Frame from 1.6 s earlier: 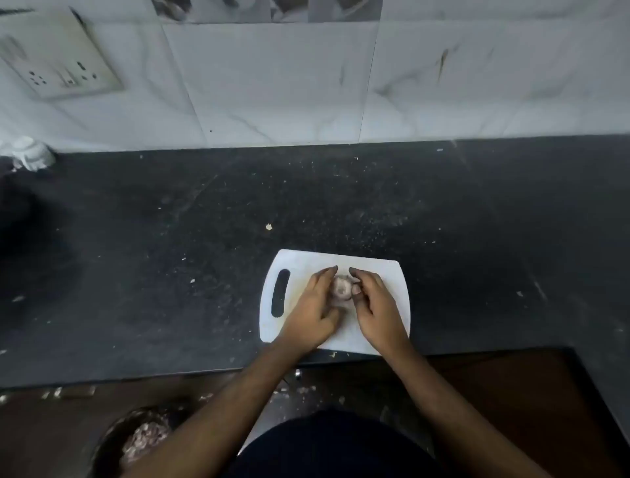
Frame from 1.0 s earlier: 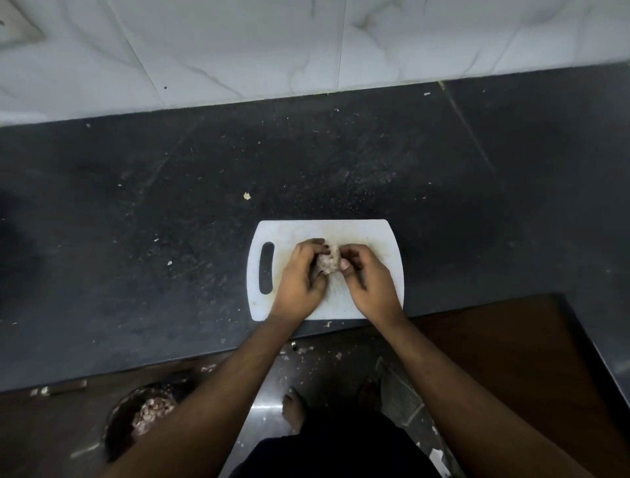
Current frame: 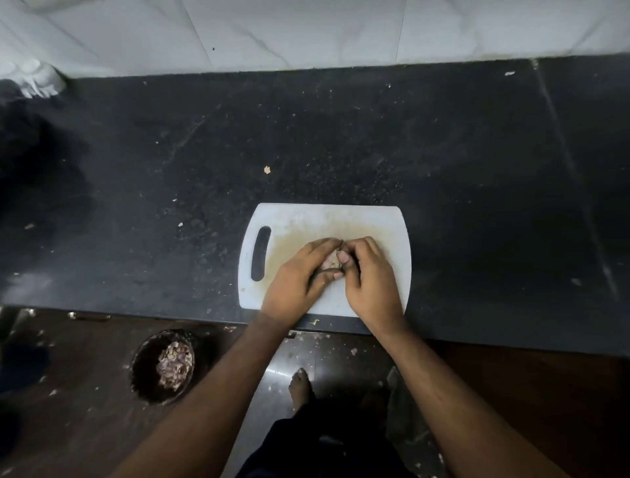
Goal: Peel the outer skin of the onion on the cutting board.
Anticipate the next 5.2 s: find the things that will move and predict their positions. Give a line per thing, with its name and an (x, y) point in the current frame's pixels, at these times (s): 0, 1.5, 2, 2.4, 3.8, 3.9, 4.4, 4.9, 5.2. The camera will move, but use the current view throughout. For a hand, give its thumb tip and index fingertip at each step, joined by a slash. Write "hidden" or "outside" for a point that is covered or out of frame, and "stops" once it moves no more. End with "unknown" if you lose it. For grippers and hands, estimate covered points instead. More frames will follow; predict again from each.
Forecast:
small red onion: (332, 260) (325, 262) (327, 264) (324, 262) (325, 262) (327, 262) (325, 259) (318, 257) (320, 262)
left hand: (339, 268)/(336, 237) (335, 274)/(332, 238) (333, 270)/(321, 256) (330, 264)/(318, 254) (331, 265)/(324, 251) (330, 266)/(326, 250) (337, 267)/(328, 239) (332, 264)/(320, 240) (334, 270)/(318, 252)
right hand: (346, 252)/(344, 255) (344, 249)/(341, 249) (363, 249)/(353, 253) (380, 247)/(380, 239) (335, 250)/(335, 237) (335, 251)/(336, 240) (343, 252)/(339, 241) (333, 258)/(332, 239) (333, 259)/(332, 246)

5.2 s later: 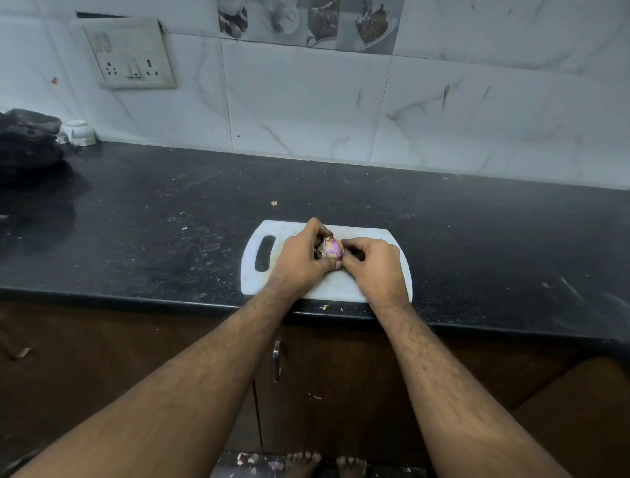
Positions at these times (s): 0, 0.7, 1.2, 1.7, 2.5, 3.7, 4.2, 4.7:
left hand: (342, 262)/(329, 241) (342, 267)/(329, 248) (333, 251)/(329, 223) (332, 252)/(332, 225) (334, 258)/(335, 237) (330, 255)/(329, 239) (330, 260)/(328, 242) (333, 262)/(334, 243)
right hand: (342, 249)/(340, 241) (348, 244)/(347, 242) (352, 233)/(345, 225) (347, 237)/(341, 240) (365, 242)/(363, 238) (343, 239)/(336, 245) (351, 242)/(345, 251) (354, 242)/(349, 226)

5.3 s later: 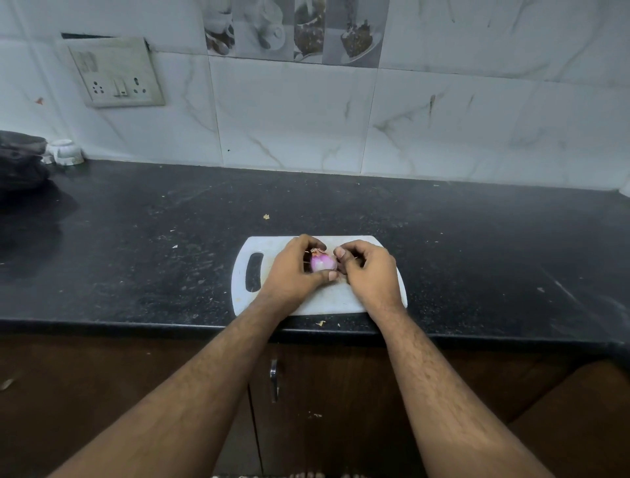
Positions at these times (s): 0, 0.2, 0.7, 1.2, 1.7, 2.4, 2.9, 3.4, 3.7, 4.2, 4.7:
small red onion: (323, 261) (320, 260) (317, 258) (320, 259) (313, 252) (320, 256) (320, 256) (330, 260) stops
left hand: (338, 276)/(323, 251) (335, 275)/(319, 250) (331, 272)/(316, 251) (332, 270)/(318, 251) (321, 262)/(312, 242) (329, 268)/(313, 257) (330, 266)/(314, 257) (327, 267)/(318, 260) (338, 266)/(325, 250) (334, 269)/(330, 252) (335, 264)/(321, 247)
right hand: (343, 248)/(337, 250) (337, 246)/(333, 247) (329, 255)/(327, 246) (339, 256)/(342, 256) (356, 251)/(361, 255) (338, 251)/(328, 249) (332, 251)/(330, 255) (344, 254)/(335, 262) (341, 255)/(333, 262) (364, 254)/(352, 243) (339, 246)/(335, 247)

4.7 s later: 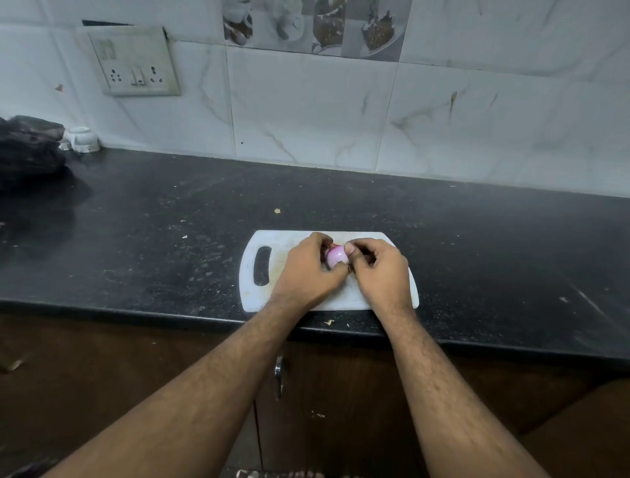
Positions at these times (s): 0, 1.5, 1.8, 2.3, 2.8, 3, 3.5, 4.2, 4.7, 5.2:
small red onion: (337, 257) (327, 256) (327, 256) (327, 254) (331, 255) (329, 253) (322, 253) (319, 251) (323, 253) (324, 255)
left hand: (347, 263)/(332, 244) (334, 261)/(326, 248) (337, 264)/(327, 250) (336, 261)/(326, 246) (335, 261)/(339, 242) (335, 259)/(335, 241) (335, 257)/(315, 218) (320, 255)/(312, 236) (333, 257)/(325, 238) (334, 261)/(327, 241)
right hand: (351, 244)/(347, 245) (343, 251)/(338, 247) (339, 254)/(337, 247) (342, 257)/(345, 264) (361, 256)/(366, 256) (369, 251)/(364, 247) (339, 248)/(342, 262) (352, 252)/(352, 258) (337, 251)/(329, 246) (338, 256)/(333, 258)

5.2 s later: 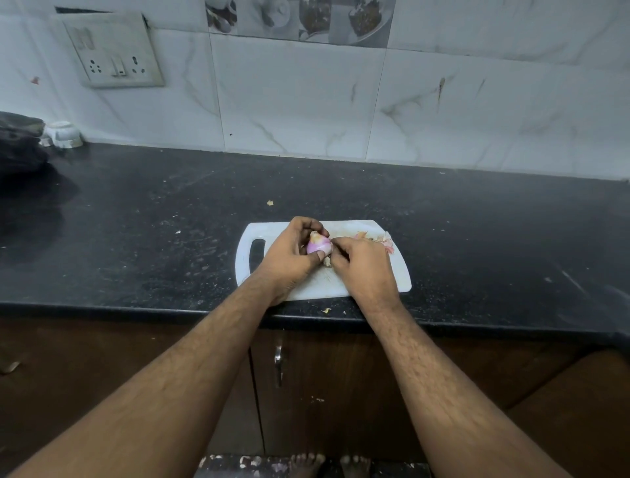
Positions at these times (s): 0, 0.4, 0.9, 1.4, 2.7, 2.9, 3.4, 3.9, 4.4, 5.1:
small red onion: (319, 245) (310, 237) (320, 242) (323, 245) (324, 244) (325, 246) (327, 246) (324, 247) (327, 249) (332, 248)
left hand: (328, 251)/(322, 231) (314, 238)/(309, 222) (323, 234)/(328, 227) (333, 248)/(315, 220) (332, 253)/(323, 238) (333, 255)/(324, 241) (333, 257)/(326, 241) (332, 255)/(323, 240) (342, 258)/(328, 233) (342, 256)/(337, 250)
right hand: (333, 246)/(328, 248) (344, 245)/(340, 246) (337, 240)/(340, 249) (350, 245)/(347, 241) (335, 243)/(334, 238) (334, 244)/(336, 242) (344, 241)/(336, 240) (345, 250)/(339, 246) (341, 241)/(340, 240) (350, 230)/(345, 240)

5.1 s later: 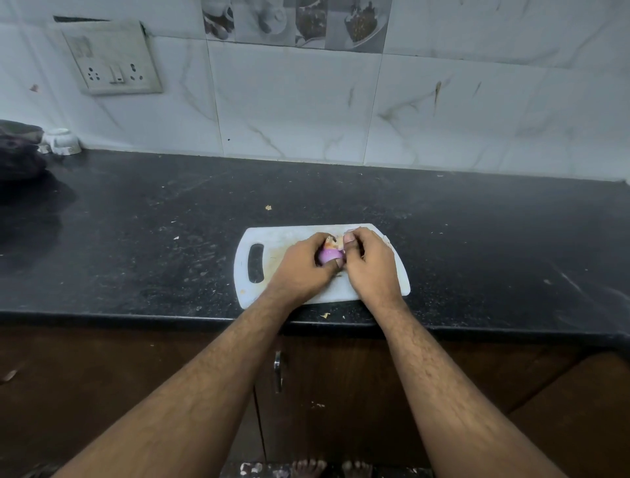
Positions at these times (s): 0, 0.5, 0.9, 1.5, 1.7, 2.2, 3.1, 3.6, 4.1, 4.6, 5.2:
left hand: (341, 260)/(335, 255) (340, 260)/(328, 248) (342, 264)/(337, 246) (338, 255)/(328, 258) (338, 260)/(333, 253) (341, 266)/(337, 247) (337, 261)/(323, 234) (336, 259)/(333, 241) (334, 250)/(334, 238) (334, 248)/(334, 238) (340, 253)/(333, 244)
right hand: (348, 234)/(344, 244) (337, 245)/(341, 250) (345, 242)/(342, 244) (335, 239)/(336, 239) (330, 244)/(333, 246) (339, 242)/(341, 249) (356, 240)/(349, 240) (344, 245)/(335, 233) (344, 244)/(342, 245) (347, 246)/(340, 249) (354, 244)/(344, 244)

